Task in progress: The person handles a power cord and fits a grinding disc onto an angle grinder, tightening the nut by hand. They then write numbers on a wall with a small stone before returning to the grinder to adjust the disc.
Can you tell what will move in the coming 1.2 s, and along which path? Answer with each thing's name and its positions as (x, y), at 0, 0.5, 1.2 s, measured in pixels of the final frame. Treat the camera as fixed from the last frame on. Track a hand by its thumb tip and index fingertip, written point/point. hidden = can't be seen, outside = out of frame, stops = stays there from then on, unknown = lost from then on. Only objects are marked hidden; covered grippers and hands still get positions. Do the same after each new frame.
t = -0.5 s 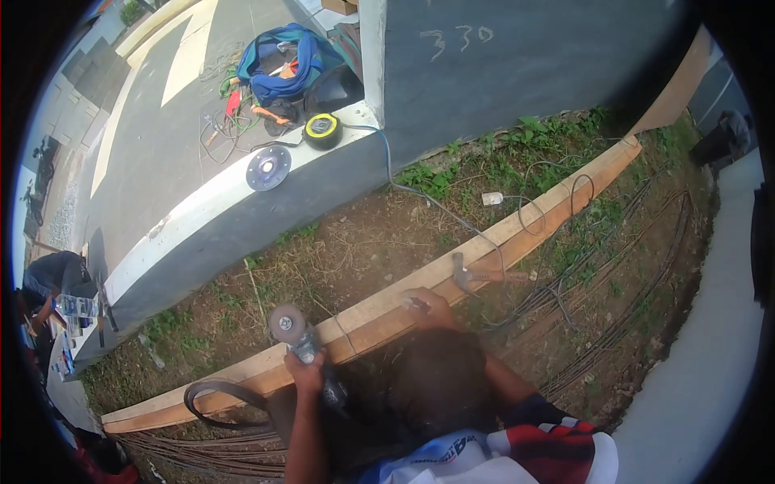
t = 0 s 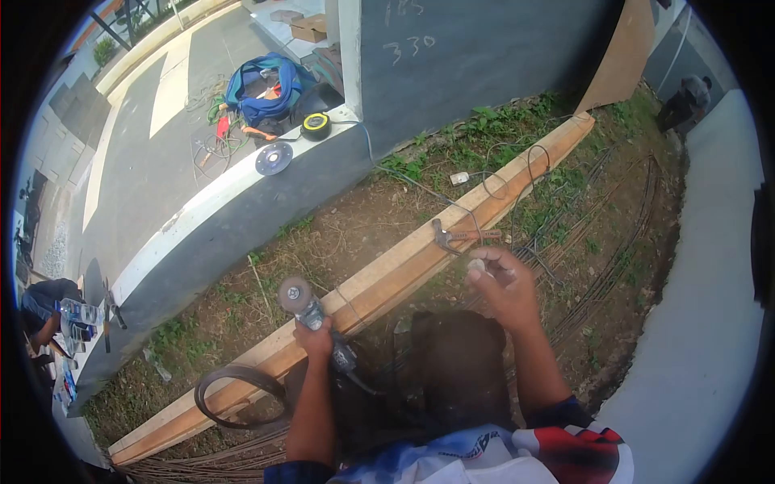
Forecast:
small pale stone: (477, 266) (412, 342) (429, 352)
right hand: (467, 277)/(466, 259) (416, 353)/(406, 330) (431, 363)/(428, 339)

